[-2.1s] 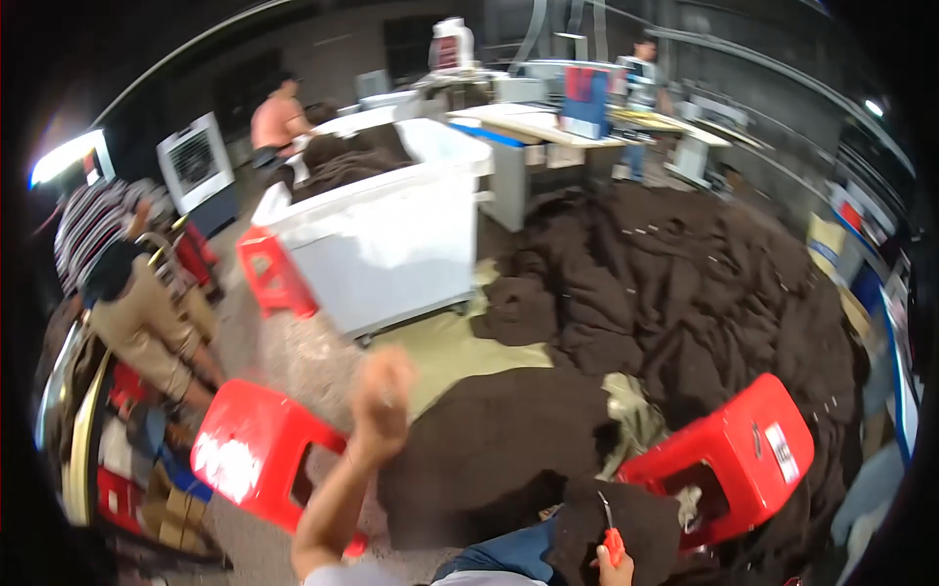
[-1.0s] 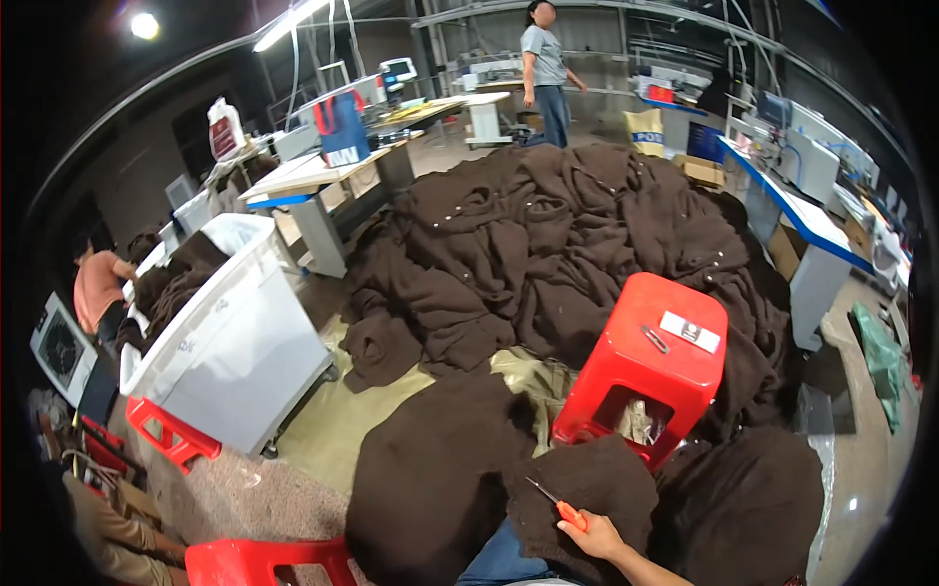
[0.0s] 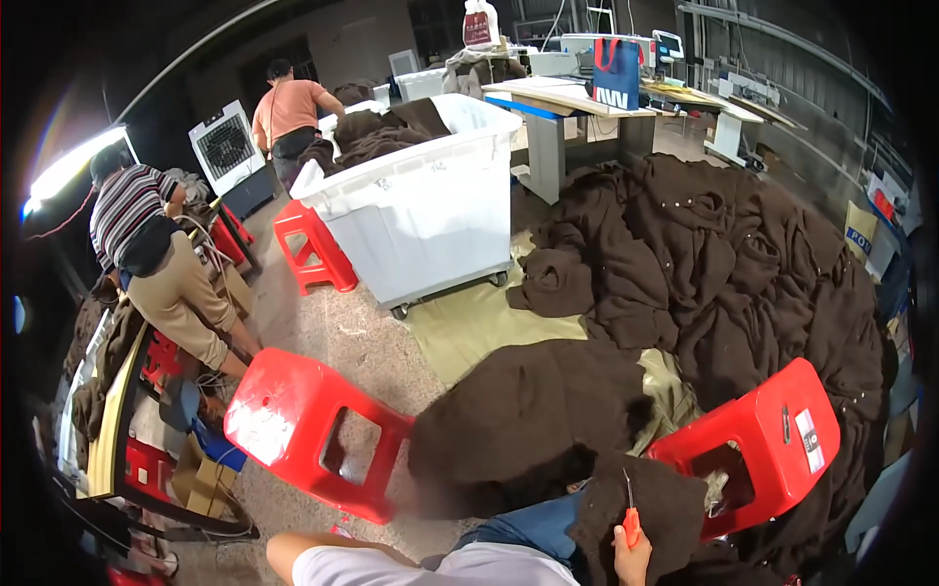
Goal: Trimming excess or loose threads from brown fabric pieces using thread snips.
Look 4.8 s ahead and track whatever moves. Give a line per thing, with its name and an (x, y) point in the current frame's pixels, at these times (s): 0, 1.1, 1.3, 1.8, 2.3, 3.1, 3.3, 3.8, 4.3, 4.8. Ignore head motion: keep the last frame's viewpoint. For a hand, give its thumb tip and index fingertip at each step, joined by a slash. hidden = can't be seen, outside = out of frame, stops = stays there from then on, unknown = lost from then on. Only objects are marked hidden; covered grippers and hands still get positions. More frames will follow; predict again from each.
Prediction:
left hand: (408, 557)/(402, 559) (465, 487)/(462, 490) (486, 452)/(484, 441) (346, 200)/(299, 201) (369, 123)/(293, 124) (561, 419)/(570, 368) (456, 240)/(426, 182) (381, 128)/(337, 69) (547, 394)/(545, 383) (552, 498)/(553, 498)
right hand: (619, 530)/(624, 537) (627, 528)/(633, 534) (624, 533)/(638, 517) (626, 533)/(642, 518) (633, 526)/(635, 531) stops

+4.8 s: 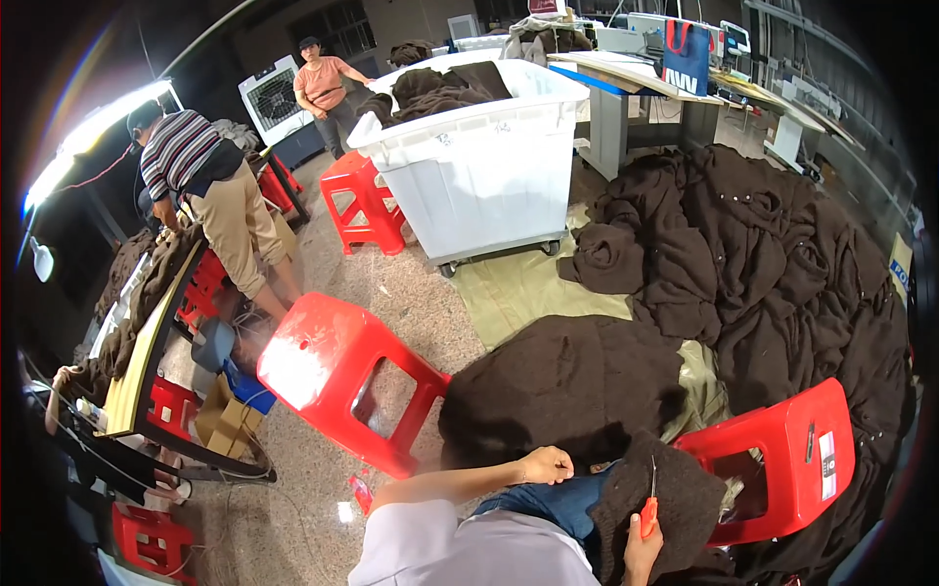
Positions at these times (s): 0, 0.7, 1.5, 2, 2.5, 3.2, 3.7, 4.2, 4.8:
left hand: (571, 475)/(571, 475) (571, 481)/(570, 478) (572, 477)/(571, 475) (568, 473)/(570, 472) (407, 37)/(391, 22) (568, 437)/(570, 440) (577, 481)/(578, 481) (581, 478)/(583, 479) (583, 474)/(583, 476)

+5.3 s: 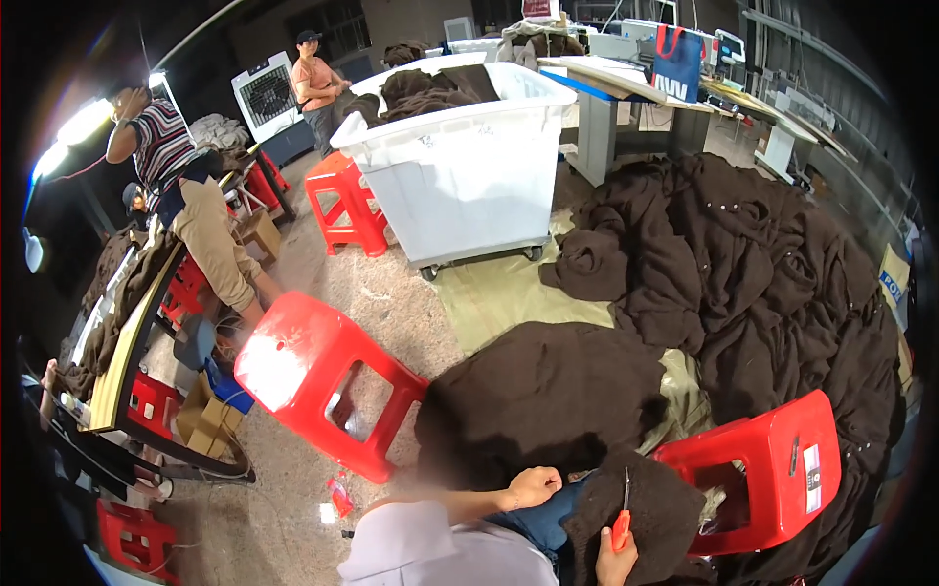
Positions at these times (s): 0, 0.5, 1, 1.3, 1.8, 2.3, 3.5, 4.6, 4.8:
orange air blow gun: (621, 527) (623, 523) (624, 518) (625, 515) (618, 531) (623, 564) (592, 536) outside (653, 585)
brown fleece garment: (634, 516) (634, 516) (634, 516) (634, 516) (634, 516) (634, 516) (647, 503) (695, 478) (653, 474)
left hand: (559, 485)/(558, 485) (566, 482)/(566, 479) (524, 358)/(513, 313) (392, 44)/(381, 37) (552, 476)/(550, 483) (563, 525)/(553, 534) (589, 426)/(600, 424) (588, 274)/(614, 287) (604, 338)/(623, 355)
right hand: (608, 530)/(615, 537) (607, 530)/(627, 516) (606, 529)/(612, 528) (607, 531)/(622, 525) (601, 538)/(614, 533) (609, 565)/(634, 561) (576, 541)/(594, 539) outside (624, 584)/(660, 580)

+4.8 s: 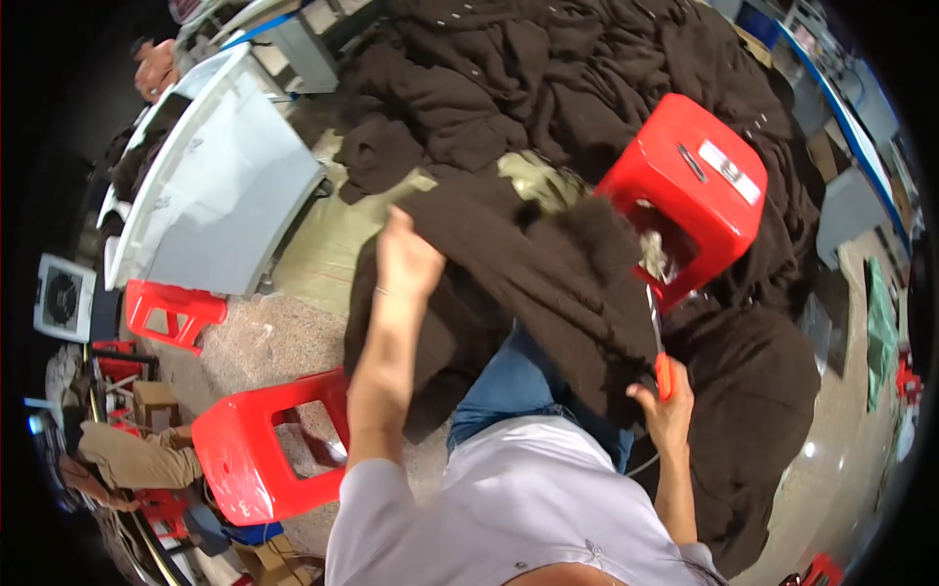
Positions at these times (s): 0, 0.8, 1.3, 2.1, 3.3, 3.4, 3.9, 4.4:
orange air blow gun: (662, 372) (668, 360) (652, 332) (628, 366) (652, 371) (652, 367) (636, 397) (639, 408)
brown fleece garment: (558, 286) (578, 314) (570, 313) (583, 324) (583, 324) (583, 324) (583, 324) (594, 330)
left hand: (404, 208)/(436, 205) (597, 353)/(590, 331) (500, 233)/(512, 237) (353, 243)/(356, 241) (486, 343)/(490, 340) (427, 292)/(424, 278) (493, 356)/(501, 361) (554, 377)/(548, 382)
right hand: (635, 392)/(664, 363) (653, 381)/(662, 349) (632, 356)/(647, 326) (619, 376)/(632, 352) (629, 382)/(658, 356) (631, 381)/(654, 359) (608, 431)/(652, 381) (625, 427)/(654, 391)

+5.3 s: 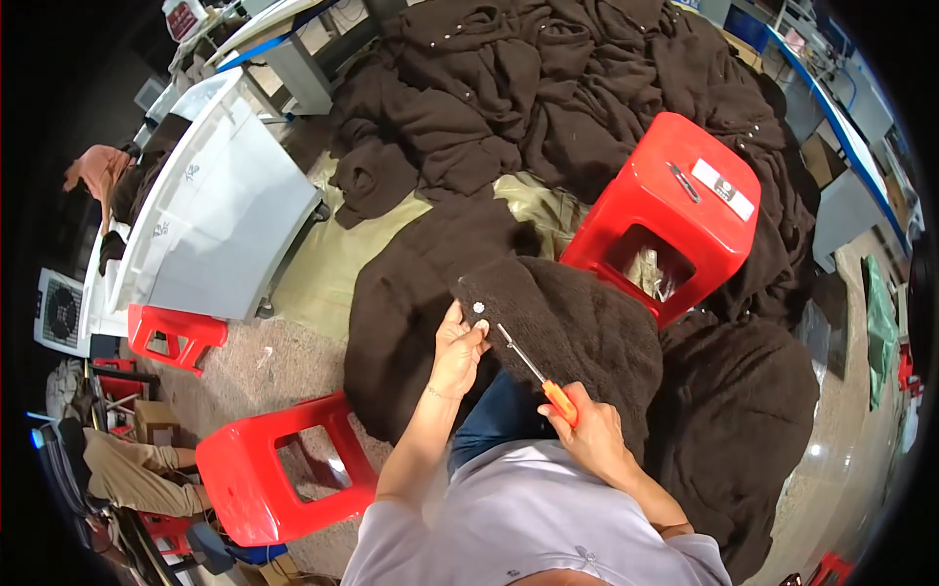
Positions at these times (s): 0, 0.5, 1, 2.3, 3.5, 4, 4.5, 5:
orange air blow gun: (558, 398) (566, 395) (588, 400) (607, 399) (680, 393) (682, 421) (683, 420) (689, 398)
brown fleece garment: (569, 330) (571, 332) (580, 334) (577, 355) (437, 263) (546, 319) stops
left hand: (489, 323)/(481, 296) (485, 323)/(488, 310) (537, 379)/(543, 376) (494, 415)/(494, 428) (208, 425)/(216, 378) (408, 404)/(405, 395) (499, 359)/(503, 357) (519, 383)/(521, 380)
right hand: (543, 414)/(562, 400) (553, 406)/(570, 393) (572, 409)/(587, 399) (592, 404)/(601, 401) (668, 389)/(679, 377) (677, 435)/(699, 418) (684, 436)/(702, 418) (686, 411)/(701, 401)

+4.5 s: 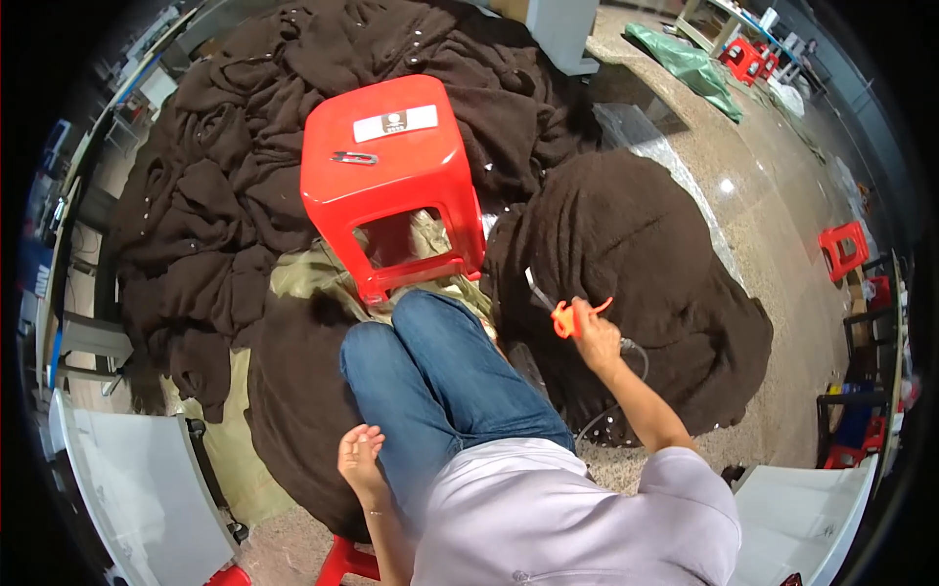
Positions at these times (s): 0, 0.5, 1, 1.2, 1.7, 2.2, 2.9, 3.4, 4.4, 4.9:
orange air blow gun: (565, 318) (551, 297) (556, 319) (492, 415) (386, 466) (397, 431) (407, 422) (424, 418) (453, 444) (452, 391)
brown fleece garment: (634, 286) (634, 286) (634, 286) (627, 293) (412, 343) (380, 365) (392, 364) (410, 359) (413, 371) (419, 362)
left hand: (361, 433)/(365, 427) (390, 437)/(391, 431) (486, 336)/(508, 344) (511, 278)/(546, 286) (238, 371)/(261, 347) (269, 404)/(280, 380) (277, 403)/(293, 382) (328, 415)/(336, 400) (347, 429)/(353, 414) (415, 426)/(410, 401)
right hand: (580, 326)/(579, 300) (560, 309)/(564, 289) (545, 342)/(555, 313) (497, 436)/(482, 403) (404, 481)/(370, 446) (398, 450)/(404, 424) (408, 439)/(415, 416) (424, 433)/(431, 413) (455, 454)/(467, 430) (445, 409)/(453, 396)

